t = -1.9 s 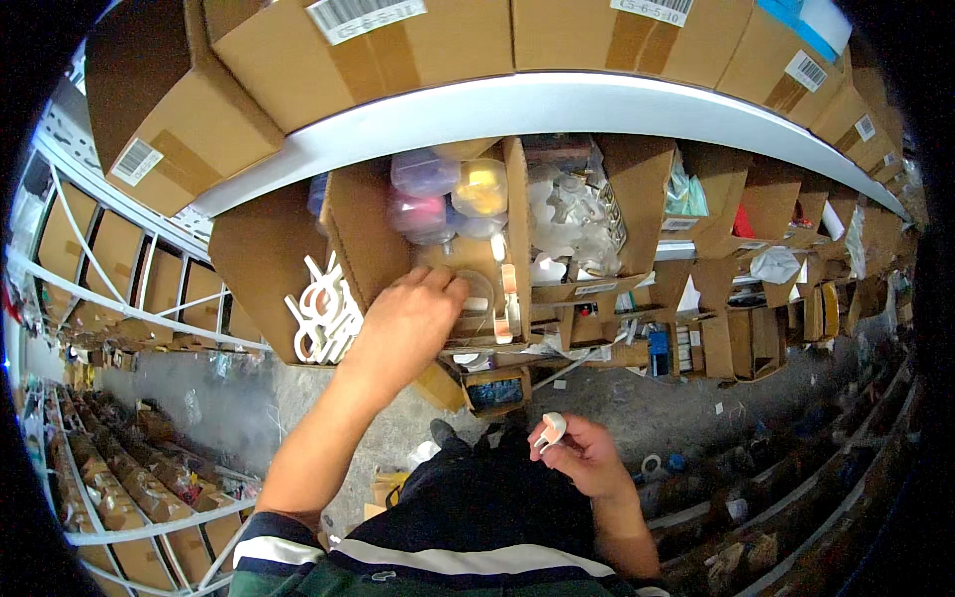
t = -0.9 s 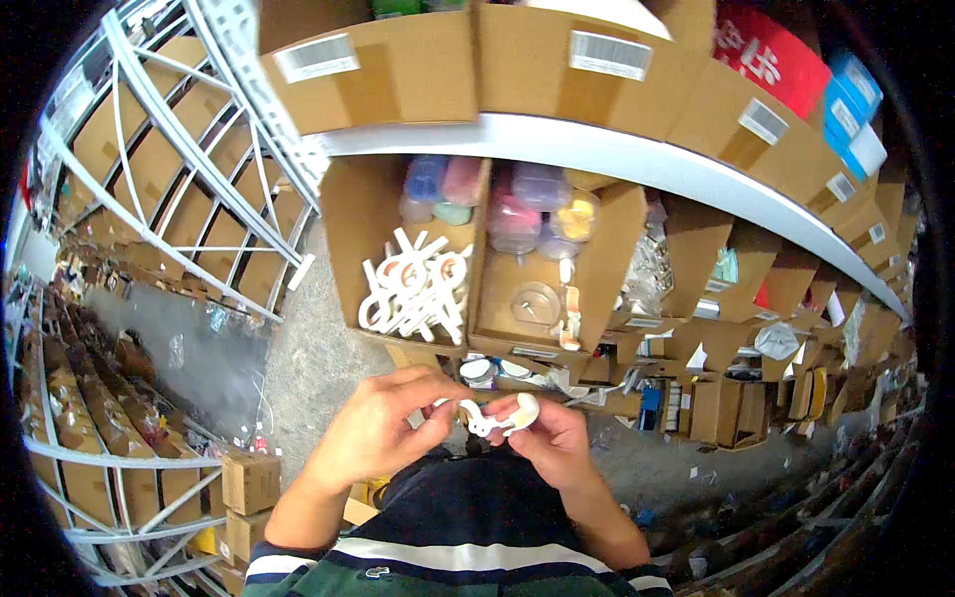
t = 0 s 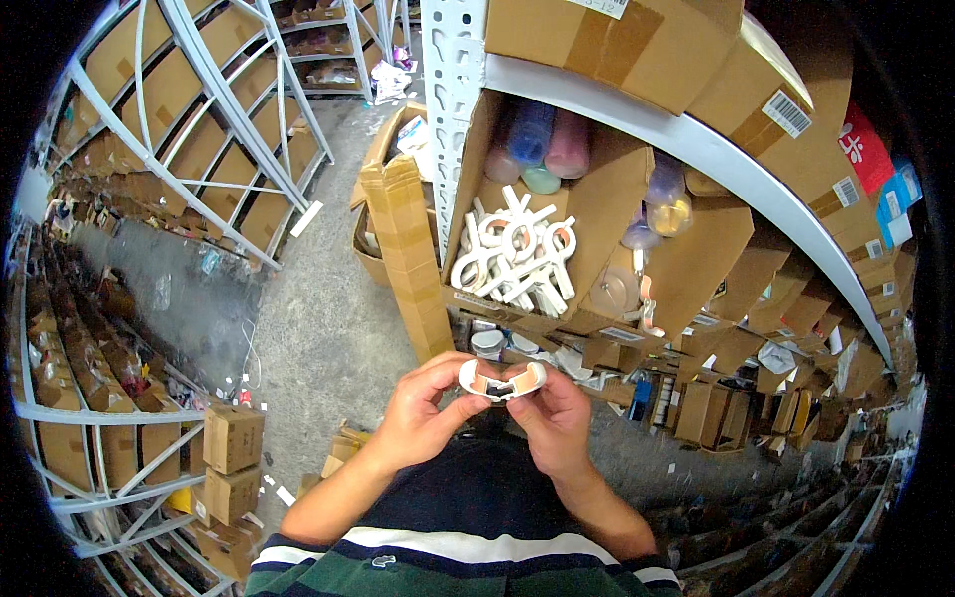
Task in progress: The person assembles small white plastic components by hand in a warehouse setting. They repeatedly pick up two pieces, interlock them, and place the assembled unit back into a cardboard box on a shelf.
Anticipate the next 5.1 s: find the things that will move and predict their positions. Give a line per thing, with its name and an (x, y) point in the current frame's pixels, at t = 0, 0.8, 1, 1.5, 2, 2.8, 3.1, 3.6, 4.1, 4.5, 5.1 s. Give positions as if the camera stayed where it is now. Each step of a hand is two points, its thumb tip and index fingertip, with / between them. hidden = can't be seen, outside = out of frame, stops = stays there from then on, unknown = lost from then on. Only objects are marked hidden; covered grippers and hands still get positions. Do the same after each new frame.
white plastic clamp half with orange pad: (524, 382) (534, 415) (533, 425) (509, 407) (515, 380) (519, 403) (531, 404) (492, 396) (451, 382) (491, 402) (479, 422)
white plastic clamp half with orange pad: (479, 381) (481, 411) (485, 421) (478, 409) (482, 379) (503, 427) (519, 409) (502, 375) (453, 354) (500, 375) (494, 396)
left hand: (488, 400)/(490, 379) (499, 406)/(504, 390) (509, 419)/(505, 398) (491, 409)/(495, 396) (497, 395)/(501, 379) (502, 451)/(518, 377) (504, 428)/(511, 378) (480, 419)/(486, 374) (444, 405)/(451, 358) (482, 406)/(497, 367) (477, 423)/(501, 389)
right hand: (503, 404)/(509, 374) (505, 416)/(519, 395) (507, 420)/(519, 405) (501, 423)/(510, 399) (500, 408)/(512, 390) (534, 392)/(530, 380) (555, 427)/(564, 356) (625, 279)/(622, 264) (667, 272)/(665, 263) (591, 388)/(603, 379) (576, 400)/(586, 390)

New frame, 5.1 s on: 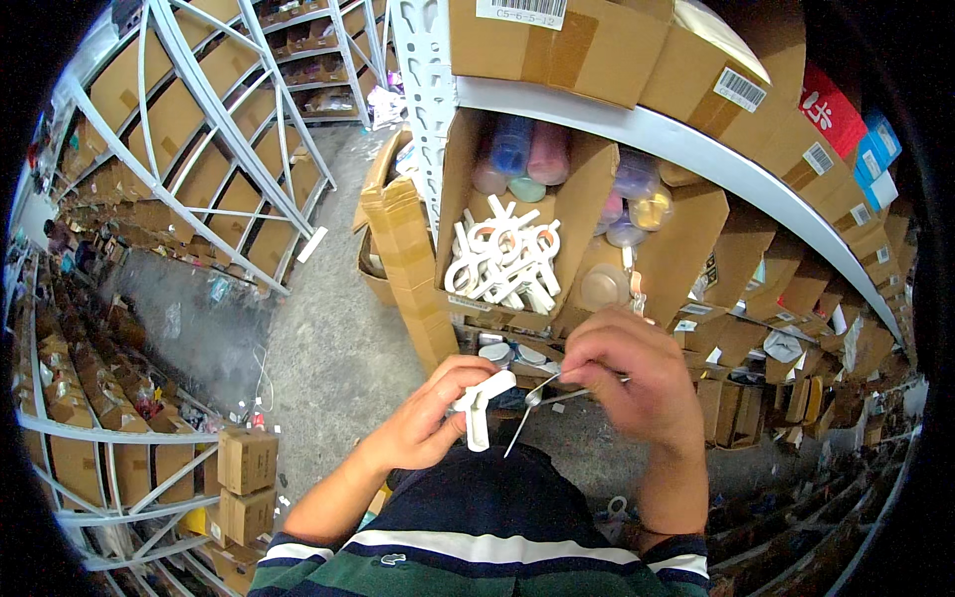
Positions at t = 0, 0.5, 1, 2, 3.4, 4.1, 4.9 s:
white plastic clamp half with orange pad: (476, 412) (478, 416) (483, 420) (490, 409) (499, 408) (502, 405) (465, 383)
white plastic clamp half with orange pad: (489, 388) (495, 395) (499, 395) (491, 389) (493, 382) (499, 383) (479, 368)
metal wire spring: (533, 400) (504, 406) (510, 404) (509, 390) (522, 367) (522, 383) hidden
left hand: (473, 414)/(495, 380) (476, 419)/(499, 384) (470, 413)/(499, 384) (477, 414)/(495, 372) (507, 395)/(497, 380) (490, 395)/(494, 386) (477, 384)/(479, 376)
right hand: (560, 380)/(568, 368) (537, 387)/(548, 372) (548, 399)/(551, 385) (530, 390)/(532, 377) (512, 383)/(508, 376) (518, 389)/(518, 374) (487, 389)/(488, 377)

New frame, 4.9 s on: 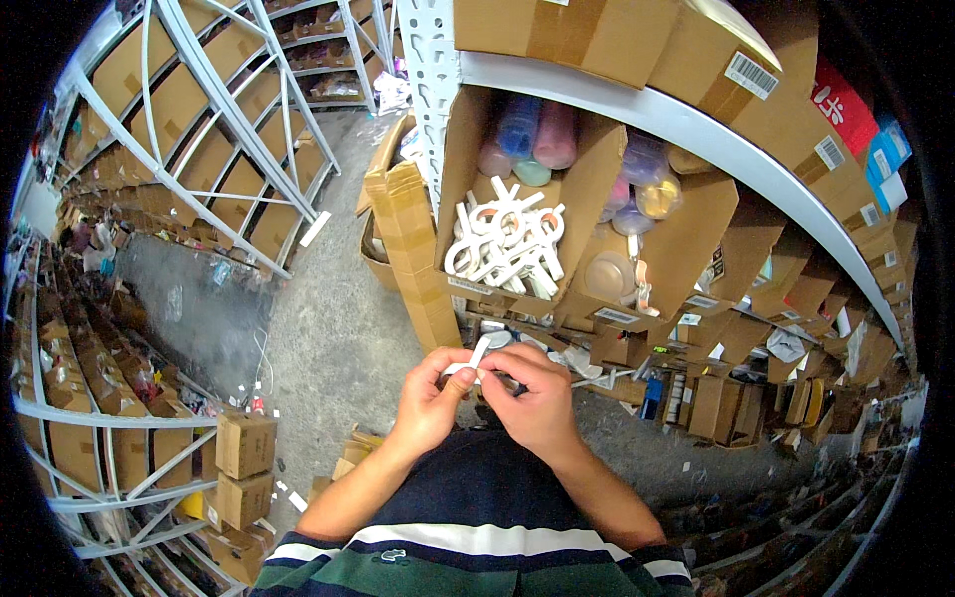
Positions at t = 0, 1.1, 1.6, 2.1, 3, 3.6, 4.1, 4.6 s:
white plastic clamp half with orange pad: (463, 369) (446, 359) (451, 382) (467, 389) (477, 434) (481, 443) (469, 437) (475, 412)
white plastic clamp half with orange pad: (477, 354) (463, 341) (457, 341) (458, 346) (470, 399) (477, 409) (468, 401) (484, 379)
left hand: (474, 370)/(477, 362) (455, 355)/(462, 346) (445, 353)/(458, 346) (437, 350)/(461, 347) (470, 398)/(490, 412) (474, 409)/(491, 421) (468, 404)/(487, 413) (475, 389)/(477, 381)
right hand: (485, 375)/(486, 363) (470, 372)/(468, 355) (466, 383)/(468, 368) (463, 391)/(461, 363) (466, 462)/(471, 418) (468, 463)/(473, 432) (459, 455)/(468, 407) (486, 437)/(483, 354)

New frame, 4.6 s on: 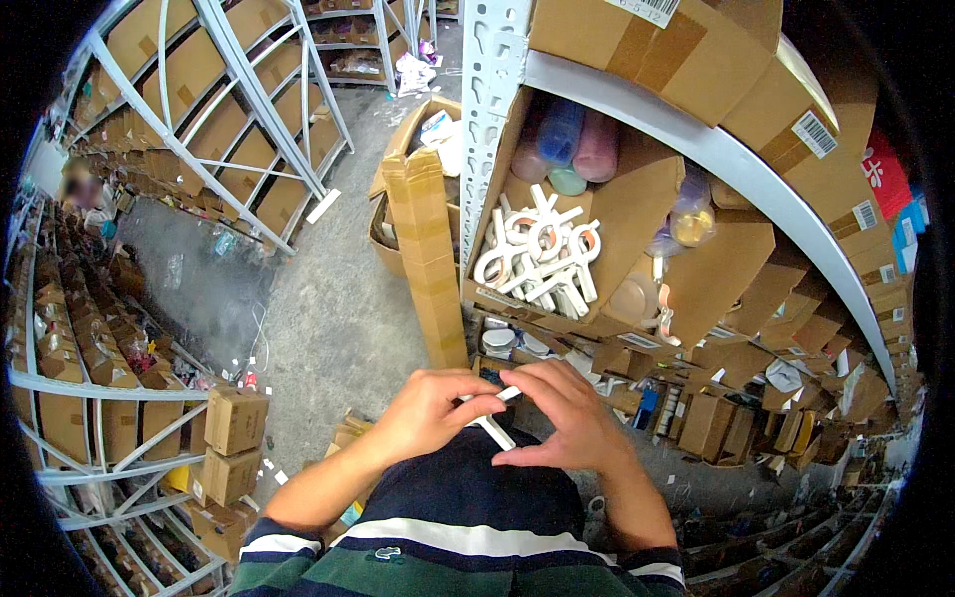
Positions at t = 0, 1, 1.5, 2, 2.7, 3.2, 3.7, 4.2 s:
white plastic clamp half with orange pad: (492, 428) (517, 415) (524, 385) (542, 313) (521, 276) (541, 272) hidden hidden
white plastic clamp half with orange pad: (504, 396) (516, 396) (495, 400) (506, 322) (506, 257) hidden hidden hidden
left hand: (494, 405)/(496, 396) (486, 429)/(508, 382) (471, 380)/(528, 353) (500, 340)/(501, 309) (490, 246)/(495, 237) (523, 242)/(553, 236) (511, 263)/(514, 246) (484, 296)/(489, 272)
right hand: (501, 454)/(508, 373) (522, 444)/(544, 376) (552, 411)/(554, 390) (569, 315)/(573, 308) (552, 324)/(560, 309) (545, 293)/(553, 285) (518, 270)/(531, 277) (519, 276)/(531, 281)

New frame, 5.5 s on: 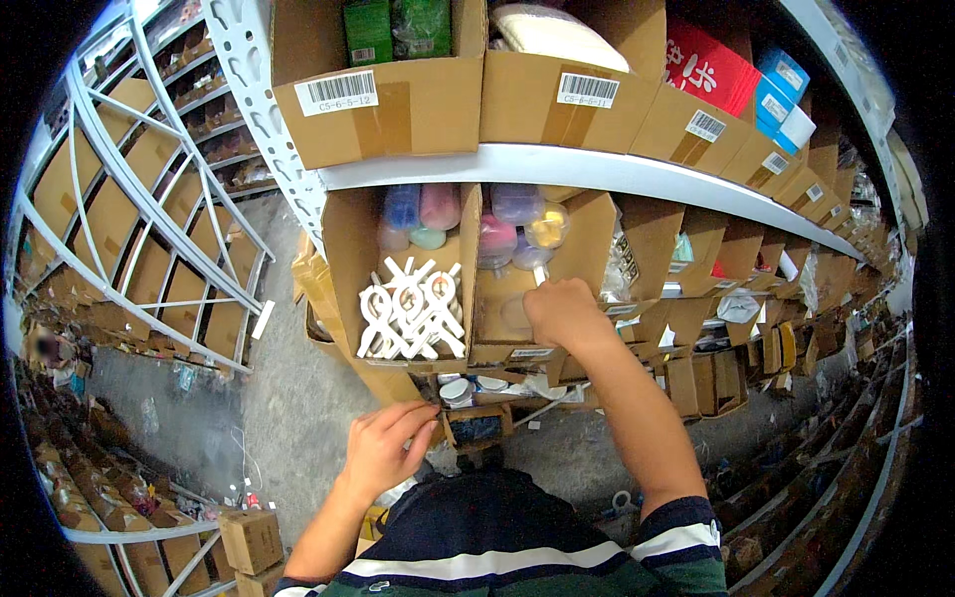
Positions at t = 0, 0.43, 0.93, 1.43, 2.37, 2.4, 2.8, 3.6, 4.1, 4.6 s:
white plastic clamp half with orange pad: hidden (535, 321) (519, 405) (573, 416) (638, 380) (638, 380) (629, 410) (632, 385) (464, 414) (408, 404)
white plastic clamp half with orange pad: (553, 305) (553, 305) (553, 305) (553, 305) (570, 345) (573, 360) (582, 404) (590, 368) (413, 410) (345, 431)
left hand: (429, 423)/(433, 411) (429, 418)/(432, 407) (503, 418)/(501, 379) (526, 364)/(526, 345) (557, 377)/(558, 352) (558, 397)/(561, 370) (544, 369)/(548, 354) (509, 355)/(513, 346) (403, 417)/(414, 403) (339, 427)/(351, 410)
right hand: (553, 330)/(547, 319) (555, 316)/(553, 307) (525, 416)/(533, 387) (557, 448)/(553, 430) (617, 405)/(603, 395) (617, 408)/(601, 395) (585, 441)/(581, 433) (584, 409)/(574, 402) (437, 443)/(425, 444) (436, 400)/(410, 402)

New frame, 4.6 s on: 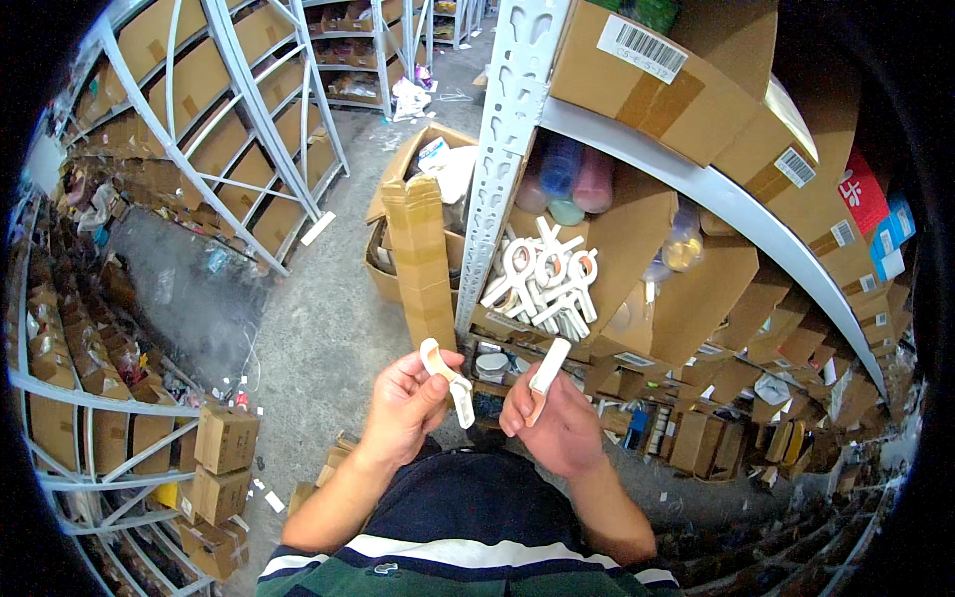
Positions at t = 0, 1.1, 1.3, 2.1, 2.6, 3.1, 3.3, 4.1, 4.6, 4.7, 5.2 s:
white plastic clamp half with orange pad: (546, 376) (499, 392) (518, 416) (514, 415) (507, 428) (521, 428) (519, 431) (502, 379) (493, 388) (493, 403) (507, 420)
white plastic clamp half with orange pad: (449, 382) (457, 394) (466, 403) (461, 420) (463, 431) (470, 434) (477, 436) (461, 379) (467, 410) (476, 431) (498, 426)
left hand: (442, 376)/(453, 360) (461, 406)/(467, 376) (475, 418)/(477, 391) (481, 432)/(463, 404) (478, 429)/(467, 407) (496, 435)/(473, 415) (501, 435)/(483, 416) (477, 392)/(474, 362) (475, 429)/(467, 353) (481, 452)/(482, 362) (495, 439)/(491, 398)
right hand: (559, 378)/(529, 371) (499, 453)/(492, 385) (498, 434)/(510, 384) (491, 422)/(492, 398) (488, 425)/(489, 403) (498, 415)/(502, 399) (492, 421)/(506, 402) (493, 408)/(489, 387) (504, 414)/(490, 404) (512, 417)/(497, 410) (529, 397)/(516, 382)

